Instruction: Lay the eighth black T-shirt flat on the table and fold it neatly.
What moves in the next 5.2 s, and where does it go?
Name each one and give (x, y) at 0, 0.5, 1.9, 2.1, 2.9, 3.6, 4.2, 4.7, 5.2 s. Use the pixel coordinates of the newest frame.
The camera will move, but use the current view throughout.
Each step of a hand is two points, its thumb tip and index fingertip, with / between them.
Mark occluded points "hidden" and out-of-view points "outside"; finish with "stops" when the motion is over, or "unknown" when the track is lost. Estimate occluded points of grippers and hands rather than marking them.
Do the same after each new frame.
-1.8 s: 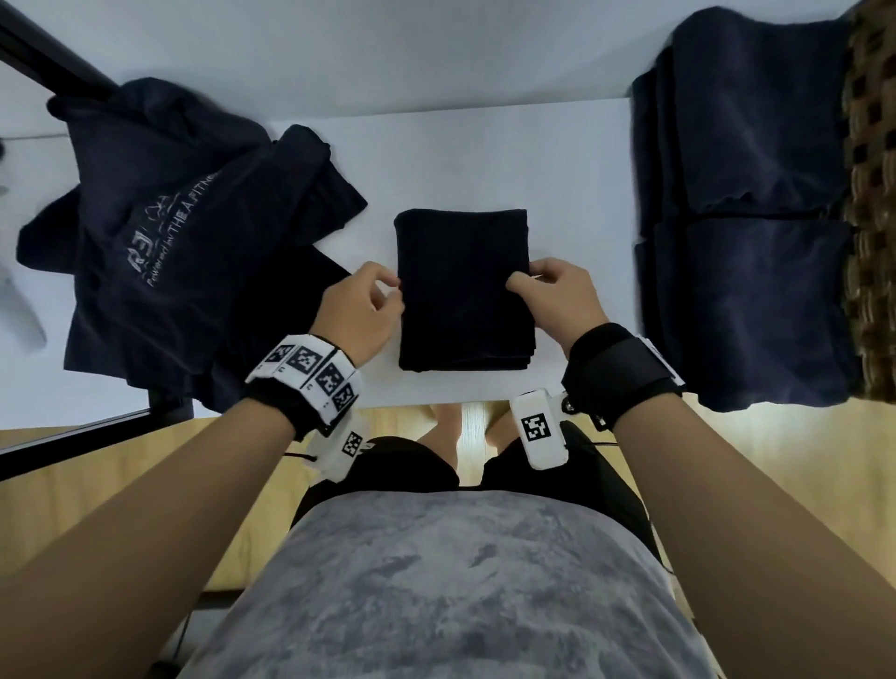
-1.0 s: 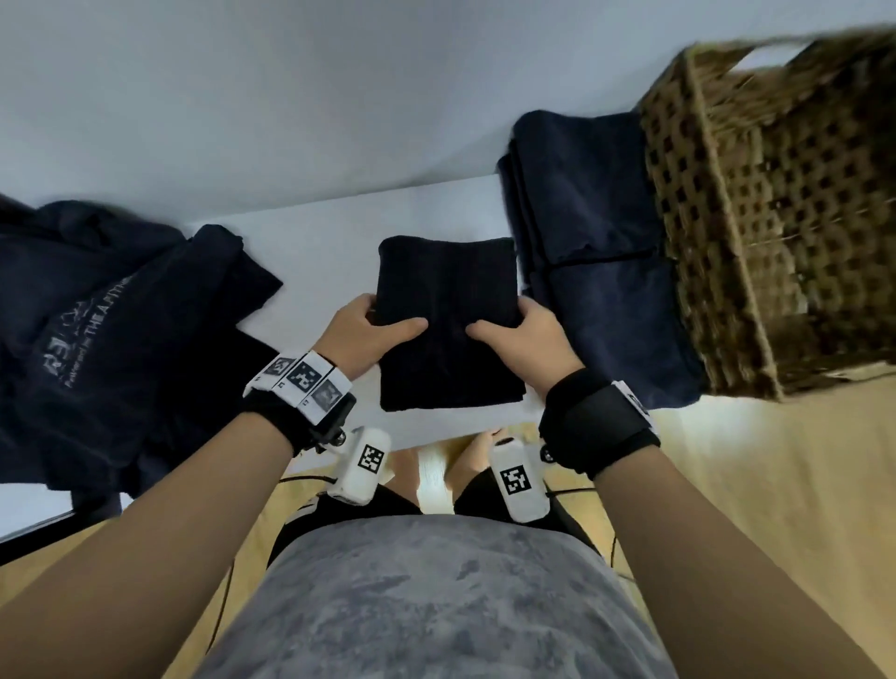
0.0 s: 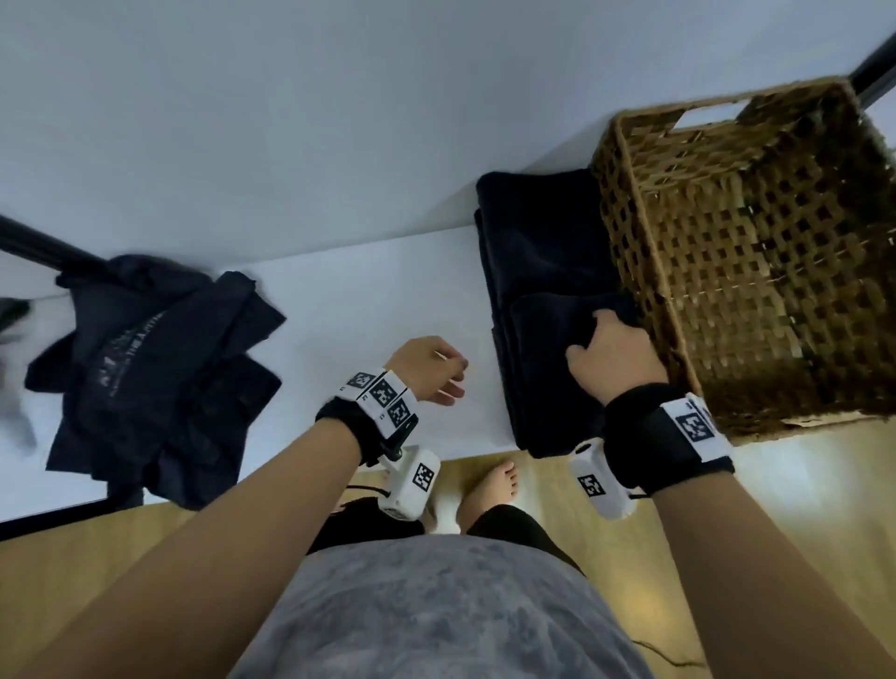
dark navy cloth with white logo: (151, 353) (149, 353) (22, 312) (67, 360) outside (323, 447) (368, 372) (373, 381) (374, 369)
left hand: (462, 362)/(460, 365) (194, 388)/(189, 384) unknown
right hand: (578, 346)/(596, 318) (286, 359)/(291, 351) (61, 303)/(14, 260) (257, 334)/(210, 367) unknown

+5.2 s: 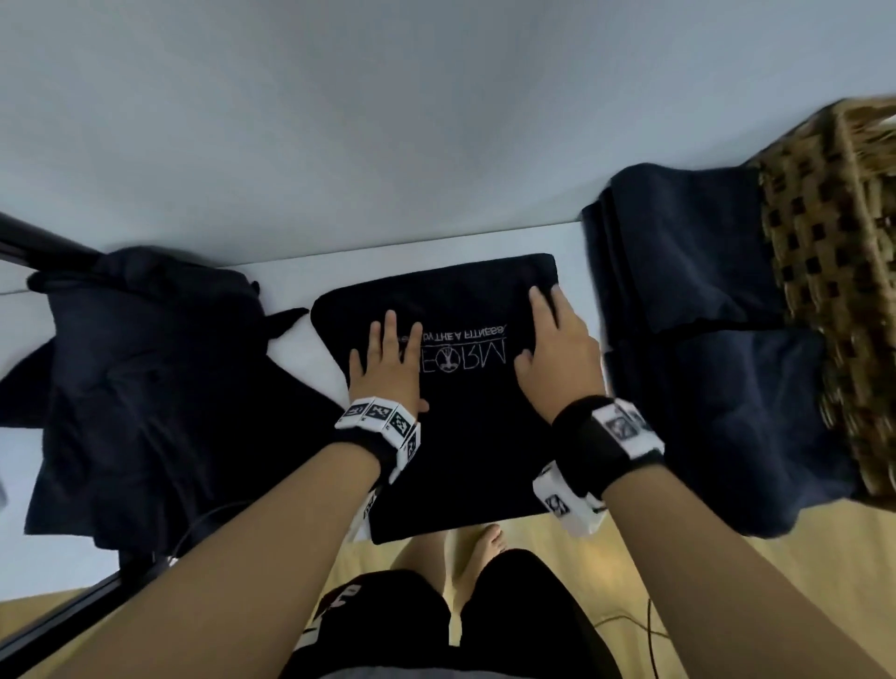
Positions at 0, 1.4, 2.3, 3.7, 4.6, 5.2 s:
dark navy cloth with white logo: (455, 395) (459, 378) (466, 410) (464, 420) (449, 395) (458, 448)
left hand: (422, 407)/(412, 323) (428, 469)/(419, 381) (361, 512)/(343, 508) (304, 388)/(290, 360) (365, 535)/(350, 561) (325, 522)/(299, 526)
right hand: (526, 351)/(535, 289) (498, 471)/(497, 366) (576, 516)/(581, 533) (609, 327)/(615, 315) (576, 507)/(592, 493) (606, 476)/(600, 471)

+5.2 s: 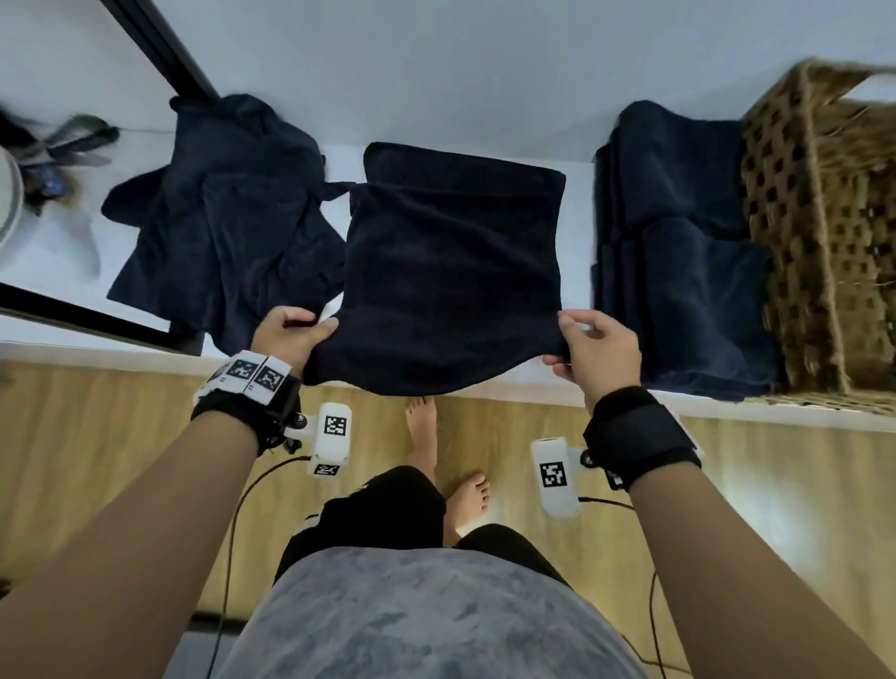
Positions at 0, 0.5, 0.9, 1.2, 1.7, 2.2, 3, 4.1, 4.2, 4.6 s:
dark navy cloth with white logo: (451, 273) (448, 208) (459, 211) (457, 221) (453, 213) (458, 197) outside outside outside (448, 242)
left hand: (334, 316)/(315, 316) (334, 213)/(332, 170) (368, 133)/(353, 153) (386, 149)/(374, 161) (386, 143)/(384, 144) (343, 120)/(350, 136) unknown
right hand: (564, 321)/(560, 316) (560, 224)/(563, 203) (570, 171)/(563, 187) (555, 181)/(564, 187) (535, 169)/(545, 172) (578, 167)/(584, 168) unknown

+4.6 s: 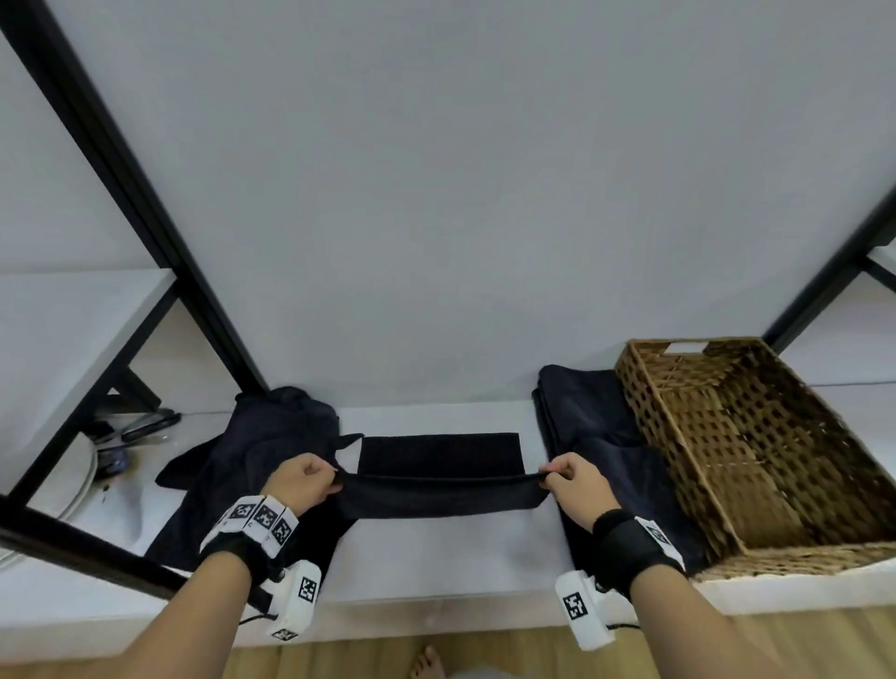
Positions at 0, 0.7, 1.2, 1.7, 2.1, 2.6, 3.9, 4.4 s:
dark navy cloth with white logo: (441, 476) (441, 491) (439, 479) (442, 490) (442, 496) (432, 510) (439, 523) (552, 426)
left hand: (325, 477)/(330, 479) (342, 474)/(344, 474) (358, 431)/(356, 429) (385, 480)/(367, 481) (390, 468)/(387, 451) (453, 498)/(449, 482) (423, 509)/(404, 506) (529, 407)/(517, 405)
right hand: (546, 479)/(541, 474) (530, 479)/(527, 485) (519, 438)/(522, 434) (495, 489)/(518, 457) (481, 506)/(506, 467) (461, 496)/(459, 508) (443, 514)/(456, 516) (574, 411)/(593, 399)

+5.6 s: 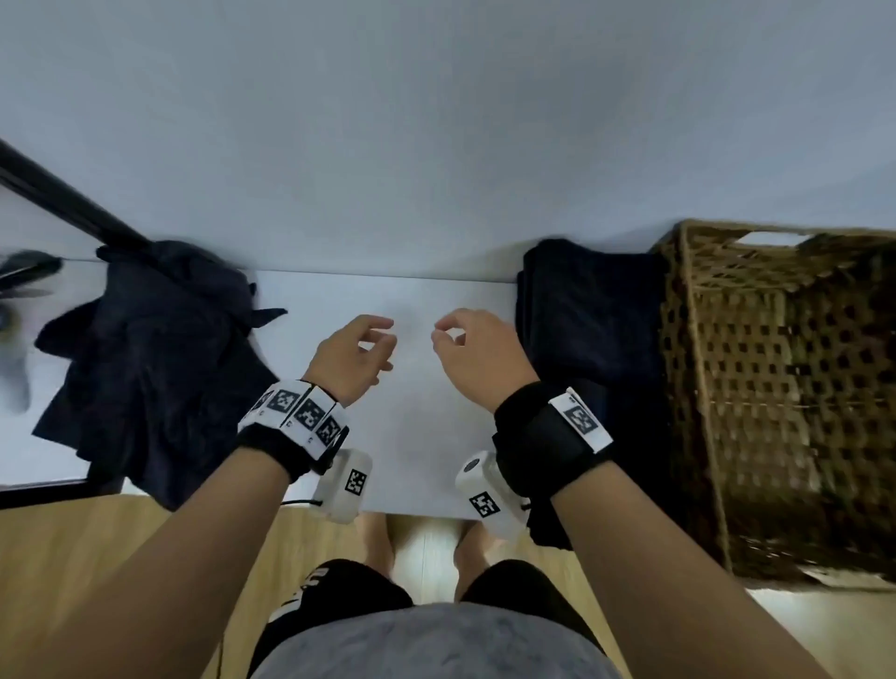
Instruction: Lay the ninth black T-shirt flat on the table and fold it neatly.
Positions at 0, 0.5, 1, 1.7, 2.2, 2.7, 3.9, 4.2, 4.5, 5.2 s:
dark navy cloth: (154, 375) (140, 373) (95, 360) outside hidden outside (346, 414) (368, 395) (371, 403) (382, 402)
left hand: (391, 336)/(393, 325) (191, 405)/(154, 394) (133, 353)/(134, 345) unknown
right hand: (434, 331)/(432, 330) (259, 387)/(269, 417) (215, 367)/(217, 357) unknown

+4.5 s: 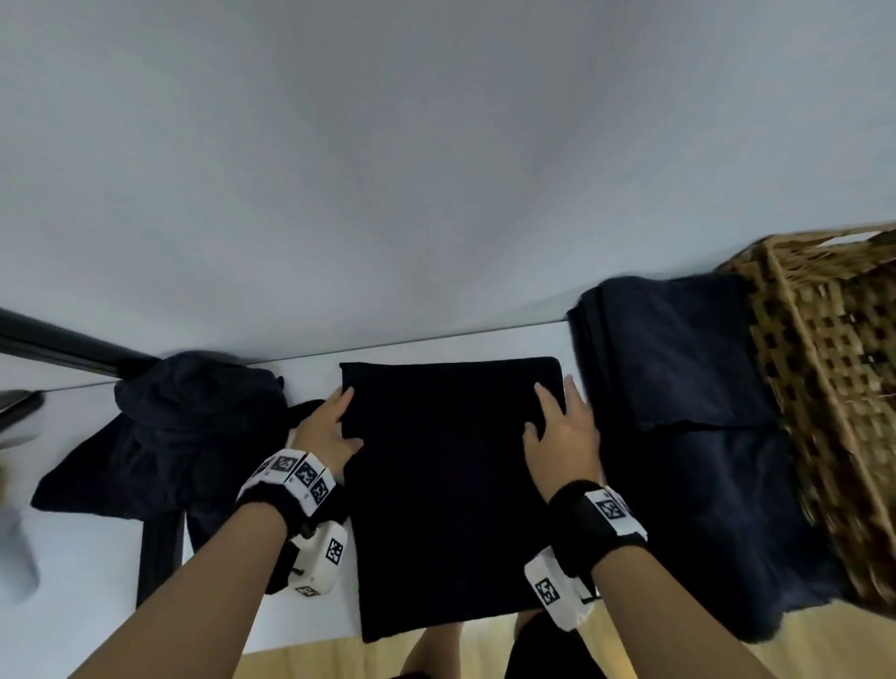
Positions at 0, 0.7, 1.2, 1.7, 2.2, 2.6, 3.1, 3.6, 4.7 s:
dark navy cloth: (451, 493) (460, 486) (455, 470) (465, 471) (462, 474) (464, 491) (460, 507) (455, 476) (459, 503)
left hand: (358, 443)/(352, 388) (427, 544)/(407, 458) (423, 509)/(398, 418) (419, 511)/(396, 420) (377, 641)/(356, 671) (388, 624)/(383, 640) (341, 526)/(326, 521) (346, 509)/(341, 480) (363, 641)/(356, 661)
right hand: (530, 422)/(538, 384) (505, 533)/(517, 446) (507, 492)/(512, 411) (587, 597)/(597, 610) (586, 578)/(593, 596) (596, 572)/(604, 587) (601, 467)/(602, 473) (572, 472)/(574, 460) (590, 603)/(592, 620)

